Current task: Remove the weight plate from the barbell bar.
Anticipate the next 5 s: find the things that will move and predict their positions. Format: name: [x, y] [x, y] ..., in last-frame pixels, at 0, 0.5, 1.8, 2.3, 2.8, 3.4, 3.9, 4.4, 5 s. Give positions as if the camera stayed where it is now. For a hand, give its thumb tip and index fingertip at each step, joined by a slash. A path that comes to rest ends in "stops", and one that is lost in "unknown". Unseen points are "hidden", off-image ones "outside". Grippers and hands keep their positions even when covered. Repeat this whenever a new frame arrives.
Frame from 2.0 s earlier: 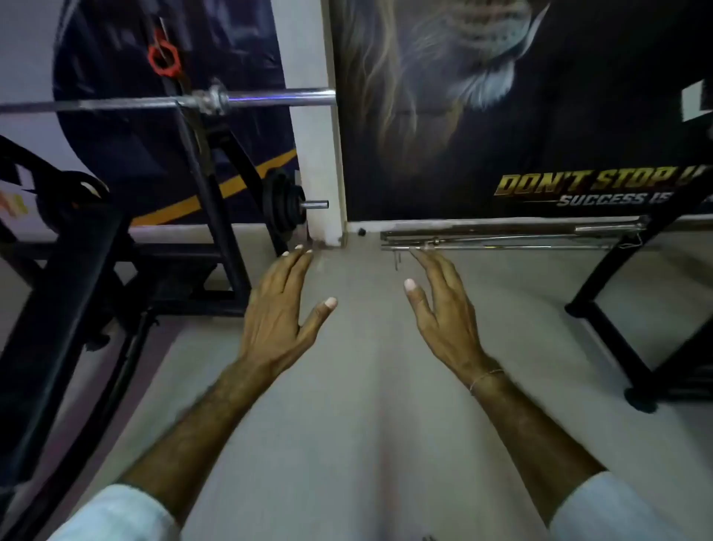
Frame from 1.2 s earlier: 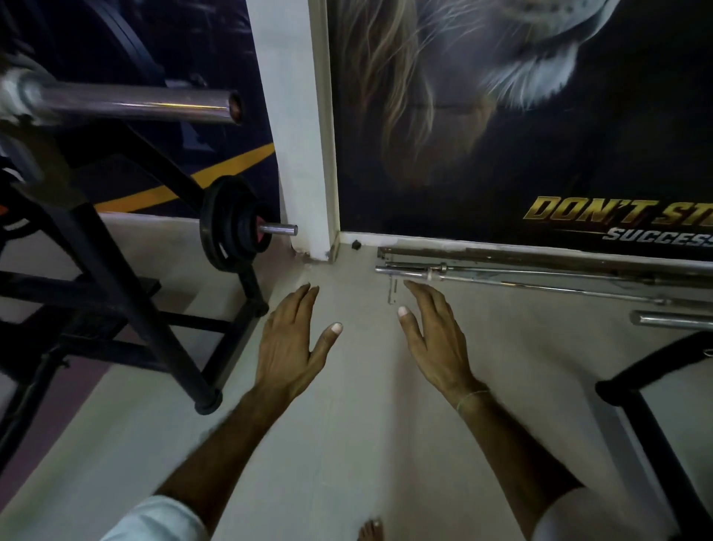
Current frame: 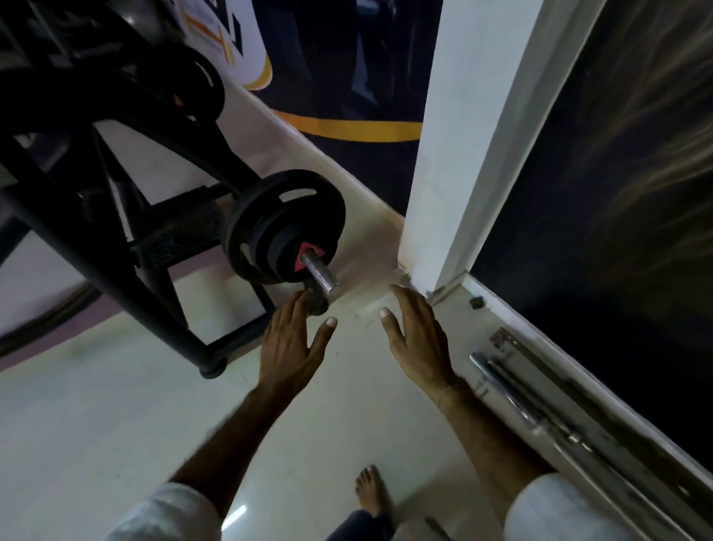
small black weight plate with pink triangle: [305, 257] [305, 257] [344, 307] [310, 351] outside outside outside outside outside
left hand: [332, 319]/[311, 293] [312, 252]/[287, 244] [328, 313]/[313, 318] [286, 383]/[251, 389] unknown
right hand: [384, 311]/[391, 286] [342, 243]/[342, 228] [359, 303]/[367, 280] [337, 342]/[353, 284] outside outside outside outside outside

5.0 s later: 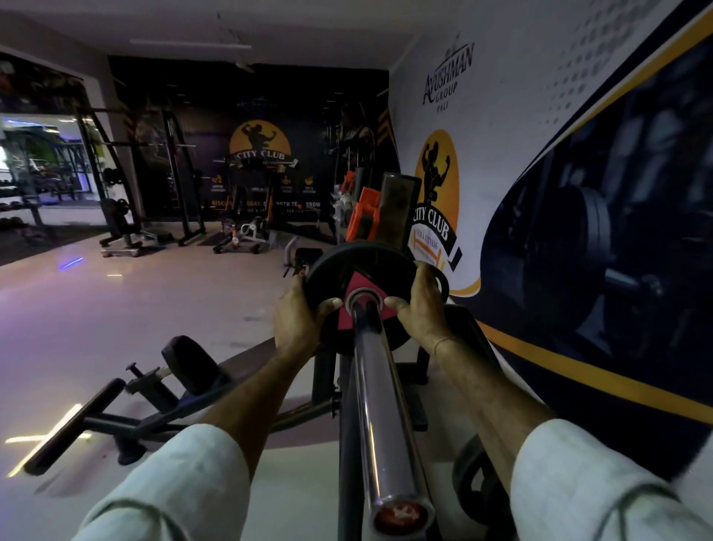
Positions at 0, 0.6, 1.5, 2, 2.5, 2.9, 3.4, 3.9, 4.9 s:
small black weight plate with pink triangle: [537, 498] [537, 498] [537, 498] [537, 498] [545, 508] outside outside outside [413, 539]
left hand: [337, 301]/[313, 283] [394, 293]/[361, 262] [642, 481]/[590, 440] [553, 501]/[519, 480] [541, 509]/[505, 495] outside outside outside outside/[295, 494]
right hand: [387, 303]/[410, 267] [467, 298]/[478, 264] [699, 481]/[683, 451] [588, 502]/[588, 475] [564, 509]/[577, 485] outside/[608, 537] outside outside outside/[547, 441]

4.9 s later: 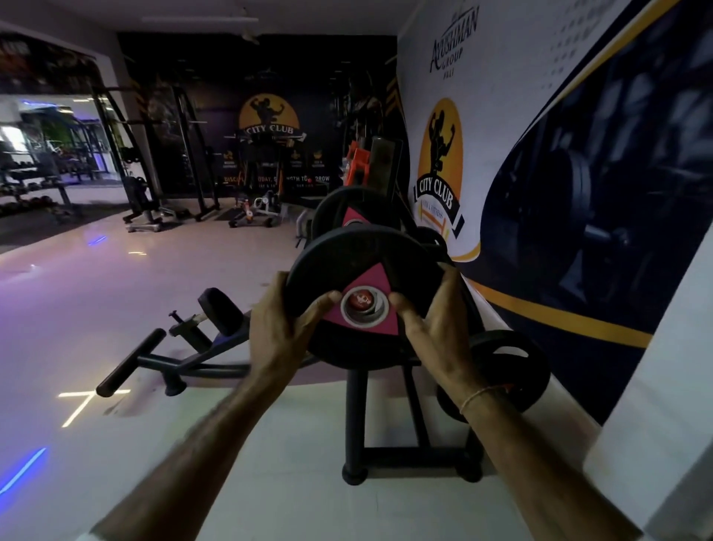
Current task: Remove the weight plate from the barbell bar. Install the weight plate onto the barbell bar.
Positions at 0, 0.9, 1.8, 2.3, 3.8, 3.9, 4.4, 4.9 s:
small black weight plate with pink triangle: [363, 301] [355, 236] [349, 235] [349, 235] hidden hidden hidden hidden
left hand: [336, 296]/[309, 278] [341, 229]/[313, 207] [298, 202]/[278, 181] [86, 297]/[63, 268] outside outside outside [75, 230]/[79, 230]
right hand: [387, 291]/[429, 258] [370, 234]/[394, 200] [335, 182]/[344, 164] [139, 286]/[152, 271] [2, 297]/[12, 296] [4, 291]/[14, 292] [33, 260]/[42, 260] [94, 235]/[104, 237]

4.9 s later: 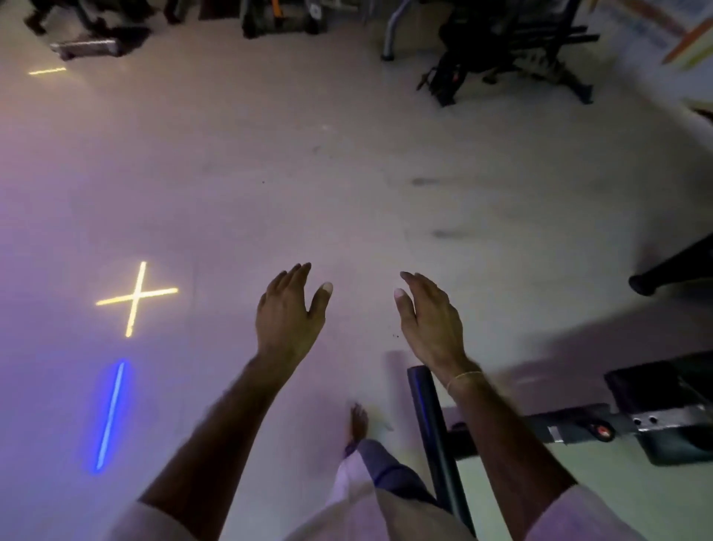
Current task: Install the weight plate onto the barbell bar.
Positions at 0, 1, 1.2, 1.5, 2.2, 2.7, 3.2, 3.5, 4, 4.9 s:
left hand: [325, 283]/[304, 264] [497, 38]/[495, 35] [529, 21]/[527, 20] outside outside outside outside outside outside outside
right hand: [402, 292]/[404, 276] [525, 52]/[534, 61] [554, 37]/[561, 47] outside/[604, 13] outside outside outside outside outside outside

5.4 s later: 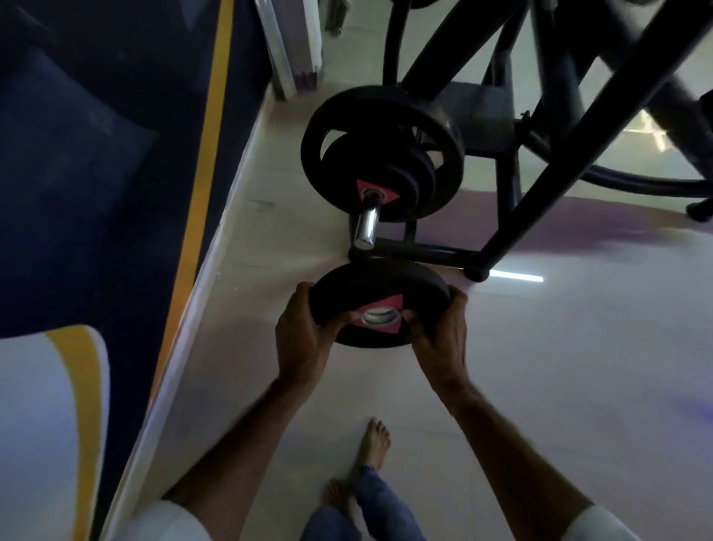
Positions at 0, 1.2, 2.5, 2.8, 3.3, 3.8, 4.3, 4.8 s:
small black weight plate with pink triangle: [380, 309] hidden outside outside outside outside stops

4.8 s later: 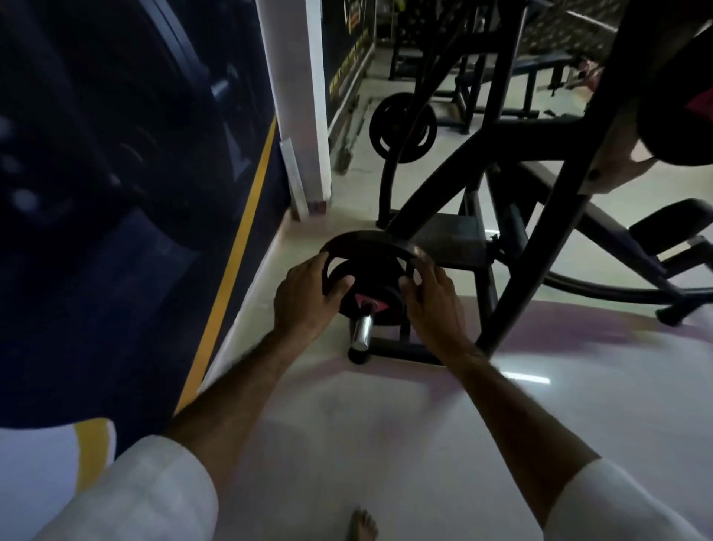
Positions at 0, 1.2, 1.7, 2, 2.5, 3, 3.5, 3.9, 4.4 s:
small black weight plate with pink triangle: [371, 300] [367, 308] [356, 358] [360, 399] [577, 444] outside outside outside outside
left hand: [353, 273]/[327, 250] [352, 303]/[341, 289] [342, 353]/[327, 346] [339, 395]/[323, 382] [565, 450]/[491, 375] outside outside outside outside
right hand: [401, 277]/[407, 256] [384, 312]/[397, 302] [381, 360]/[390, 346] [393, 404]/[403, 388] [658, 452]/[707, 429] outside outside outside outside

